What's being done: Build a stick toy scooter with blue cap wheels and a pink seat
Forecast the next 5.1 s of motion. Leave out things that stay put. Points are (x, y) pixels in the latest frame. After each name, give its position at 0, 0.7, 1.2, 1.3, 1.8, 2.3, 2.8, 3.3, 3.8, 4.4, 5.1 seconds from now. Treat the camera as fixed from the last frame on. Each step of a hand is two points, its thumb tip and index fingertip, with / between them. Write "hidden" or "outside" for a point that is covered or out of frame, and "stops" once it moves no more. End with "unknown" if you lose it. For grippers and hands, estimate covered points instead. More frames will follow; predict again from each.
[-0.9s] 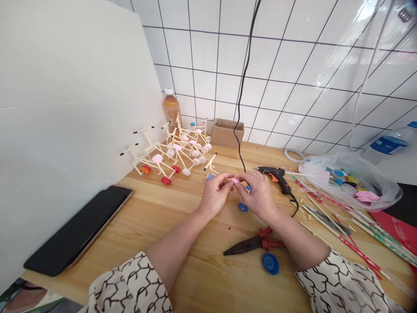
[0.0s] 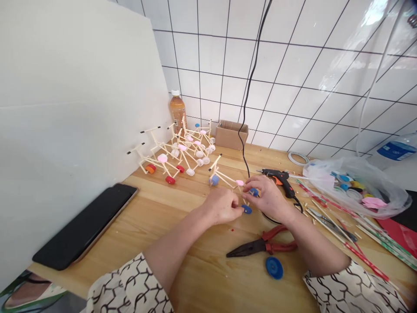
stick toy scooter with blue cap wheels and pink seat: (233, 184) (230, 183) (226, 177) (225, 173) (225, 153) (227, 149) (281, 137) (269, 144) stops
left hand: (242, 209)/(234, 215) (241, 214)/(231, 219) (242, 217)/(233, 219) (241, 217)/(233, 218) (241, 217)/(233, 218) (241, 218)/(233, 219) (241, 216)/(232, 220) (241, 215)/(232, 219) stops
right hand: (243, 194)/(244, 195) (239, 195)/(241, 201) (235, 189)/(238, 194) (233, 185)/(235, 189) (231, 163)/(232, 167) (234, 160)/(235, 164) (288, 148)/(290, 150) (275, 152)/(275, 152) (275, 150)/(274, 149) (276, 152)/(276, 151) (285, 157)/(284, 159)

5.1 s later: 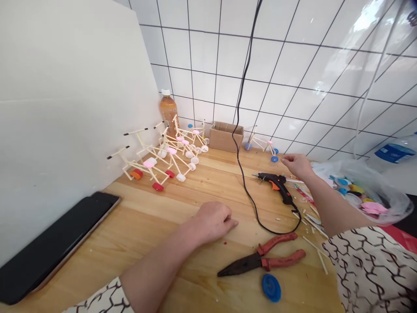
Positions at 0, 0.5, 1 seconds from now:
left hand: (234, 222)/(225, 228) (231, 215)/(227, 224) (232, 213)/(230, 221)
right hand: (282, 160)/(280, 162) (258, 249)/(253, 256) (244, 302)/(236, 303)

